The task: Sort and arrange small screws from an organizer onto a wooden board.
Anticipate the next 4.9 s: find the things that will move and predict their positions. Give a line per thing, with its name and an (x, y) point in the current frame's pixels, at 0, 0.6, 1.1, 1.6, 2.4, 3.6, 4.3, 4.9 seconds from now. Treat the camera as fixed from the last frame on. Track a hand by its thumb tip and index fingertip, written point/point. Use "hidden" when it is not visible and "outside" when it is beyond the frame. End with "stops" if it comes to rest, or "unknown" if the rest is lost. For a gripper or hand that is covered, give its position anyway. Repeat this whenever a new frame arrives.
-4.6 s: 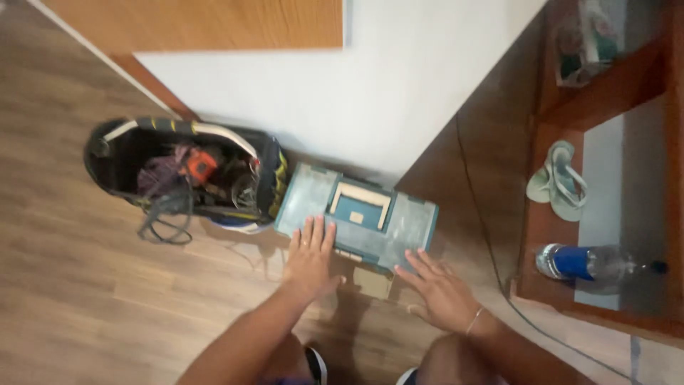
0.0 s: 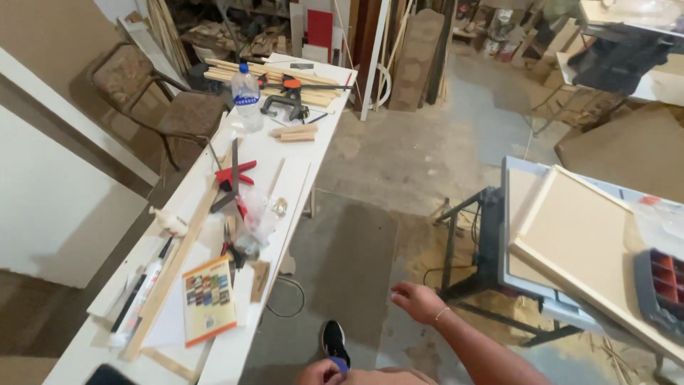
black pen-shaped magnetic pickup tool: (317, 119) (317, 119) (305, 122) (342, 115) (484, 270) hidden (664, 262) (608, 241)
left hand: (344, 359)/(341, 363) (319, 228)/(319, 232) (327, 215)/(320, 219) (338, 156)/(339, 159) (469, 254)/(467, 261) (590, 270)/(587, 273) (643, 250)/(639, 252) (581, 221)/(586, 237)
right hand: (390, 299)/(391, 298) (327, 117)/(322, 118) (315, 120)/(315, 123) (348, 117)/(346, 120) (505, 280)/(500, 277) (655, 264)/(654, 262) (681, 260)/(673, 261) (620, 240)/(613, 242)

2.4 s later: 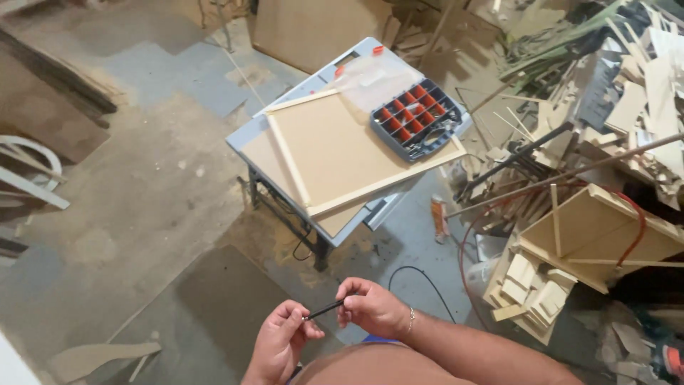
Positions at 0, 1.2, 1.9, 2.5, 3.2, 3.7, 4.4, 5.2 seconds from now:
black pen-shaped magnetic pickup tool: (325, 310) hidden (390, 113) (354, 133) (352, 139) (346, 142) (353, 151) (349, 184)
left hand: (301, 309)/(306, 314) (368, 169)/(369, 172) (374, 116)/(374, 119) (327, 139)/(342, 149) (311, 156)/(334, 147) (305, 149)/(339, 138) (344, 161)/(348, 163) (346, 198)/(347, 198)
right hand: (345, 303)/(339, 298) (388, 121)/(386, 119) (394, 102)/(392, 107) (358, 123)/(357, 130) (341, 149)/(335, 146) (343, 148)/(339, 143) (351, 157)/(350, 155) (346, 191)/(345, 187)

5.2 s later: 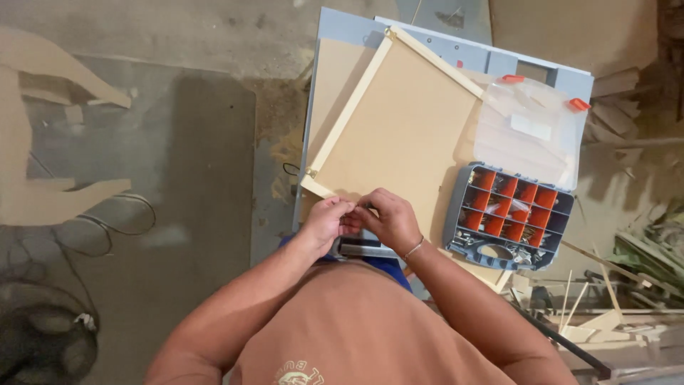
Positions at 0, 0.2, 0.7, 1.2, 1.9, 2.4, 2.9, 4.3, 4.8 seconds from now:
black pen-shaped magnetic pickup tool: (367, 209) (348, 226) (345, 220) (343, 214) (349, 222) (366, 219) (393, 287) (480, 193) (438, 196)
bunch of small screws: hidden hidden hidden (292, 289) (277, 306) (274, 307) (349, 277) (469, 191) (434, 182)
left hand: (353, 207)/(356, 207) (343, 219)/(345, 218) (325, 258)/(327, 257) (295, 275)/(303, 277) (278, 292)/(288, 294) (270, 289)/(286, 288) (320, 251)/(364, 248) (436, 154)/(481, 173) (407, 148)/(449, 165)
right hand: (356, 210)/(360, 207) (343, 229)/(346, 226) (322, 276)/(323, 274) (339, 214)/(340, 215) (345, 212)/(340, 217) (357, 217)/(357, 215) (375, 284)/(377, 280) (466, 209)/(470, 195) (432, 197)/(436, 187)

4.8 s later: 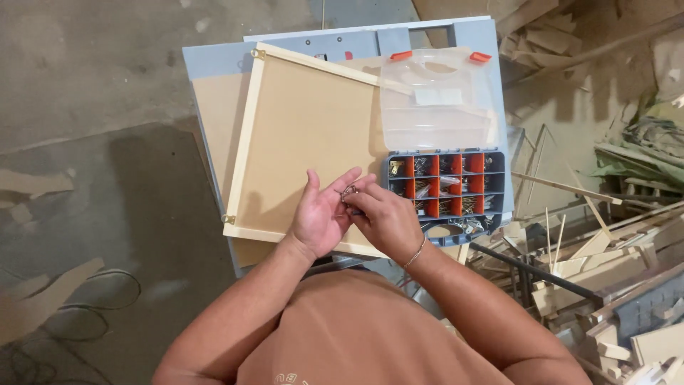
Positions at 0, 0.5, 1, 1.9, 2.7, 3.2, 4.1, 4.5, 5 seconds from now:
black pen-shaped magnetic pickup tool: (354, 209) (325, 210) (327, 201) (326, 186) (329, 178) (357, 219) (353, 215) (356, 216) (355, 226)
bunch of small screws: (348, 194) hidden hidden (321, 181) (293, 186) (283, 206) (293, 202) (296, 202) (318, 163)
left hand: (307, 171)/(360, 170) (289, 179)/(335, 183) (293, 172)/(339, 177) (285, 159)/(332, 161) (266, 164)/(300, 161) (282, 190)/(289, 182) (259, 174)/(304, 174) (262, 175)/(307, 176) (355, 136)/(350, 138)
right hand: (349, 211)/(348, 200) (324, 216)/(326, 208) (327, 210)/(329, 200) (323, 196)/(325, 184) (328, 182)/(331, 178) (348, 222)/(352, 198) (339, 218)/(357, 187) (341, 221)/(355, 191) (341, 227)/(343, 212)

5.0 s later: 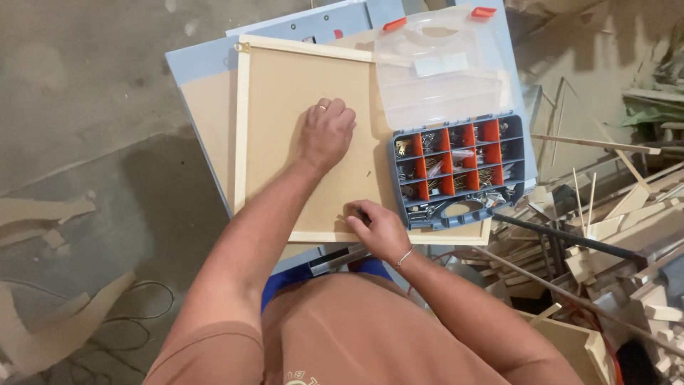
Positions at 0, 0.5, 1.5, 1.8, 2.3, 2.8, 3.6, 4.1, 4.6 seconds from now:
black pen-shaped magnetic pickup tool: (362, 216) (361, 200) (376, 188) (430, 166) (426, 166) (439, 166) (405, 193) (398, 199) (476, 161)
bunch of small screws: (313, 157) (329, 117) stops
bunch of small screws: hidden hidden hidden hidden hidden (411, 165) (383, 181) (371, 184) (360, 187)
small clear plastic bag: (463, 154) (463, 154) (463, 154) (463, 154) (463, 154) (463, 154) (463, 154) (463, 154) (444, 158)
left hand: (351, 122)/(345, 125) (311, 138)/(310, 125) (334, 135)/(333, 130) (335, 156)/(333, 152) (338, 167)/(336, 165) (372, 164)/(374, 158) (387, 157)/(378, 182) (383, 156)/(370, 189) (367, 165)/(370, 182)
right hand: (348, 219)/(348, 203) (348, 205)/(369, 169) (372, 182)/(363, 184) (429, 168)/(426, 163) (416, 163)/(412, 159) (455, 163)/(446, 162) (427, 197)/(416, 190) (419, 199)/(401, 197) (462, 162)/(469, 158)

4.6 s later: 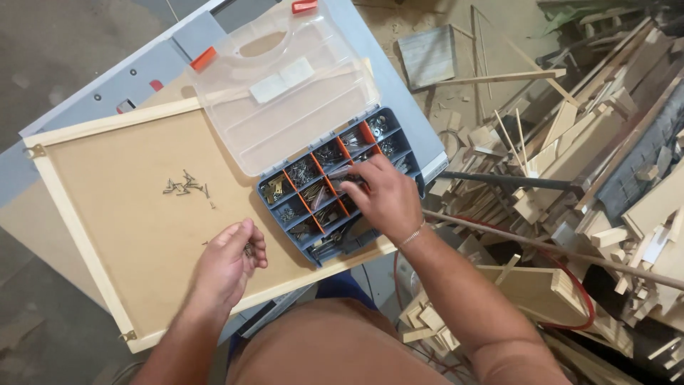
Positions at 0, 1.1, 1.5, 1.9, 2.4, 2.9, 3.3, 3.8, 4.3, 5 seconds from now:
black pen-shaped magnetic pickup tool: (358, 179) (427, 127) (413, 147) (395, 140) (376, 154) (342, 158) (346, 190) (378, 160) (386, 162) (398, 165)
bunch of small screws: (249, 249) (273, 227) (280, 217) (289, 226) (267, 238) (227, 250) (235, 247) (238, 241) (232, 242) hidden
small clear plastic bag: (340, 173) (390, 149) (380, 172) (360, 163) (344, 171) hidden hidden hidden hidden hidden
small clear plastic packet: (317, 197) (317, 197) (317, 197) (317, 197) (317, 197) (317, 197) (317, 197) (347, 178) hidden hidden
left hand: (247, 222)/(259, 238) (269, 201)/(284, 212) (274, 192)/(293, 199) (283, 199)/(300, 209) (261, 212)/(281, 215) (217, 225)/(241, 225) (228, 223)/(251, 224) (230, 219)/(253, 221) (201, 219)/(242, 213) (186, 180)/(182, 184)
right hand: (343, 186)/(351, 177) (406, 129)/(408, 127) (394, 150)/(396, 149) (375, 148)/(374, 145) (354, 162)/(354, 157) (318, 166)/(317, 155) (336, 195)/(337, 187) (356, 170)/(358, 171) (314, 202)/(317, 196) (384, 157)/(379, 163)

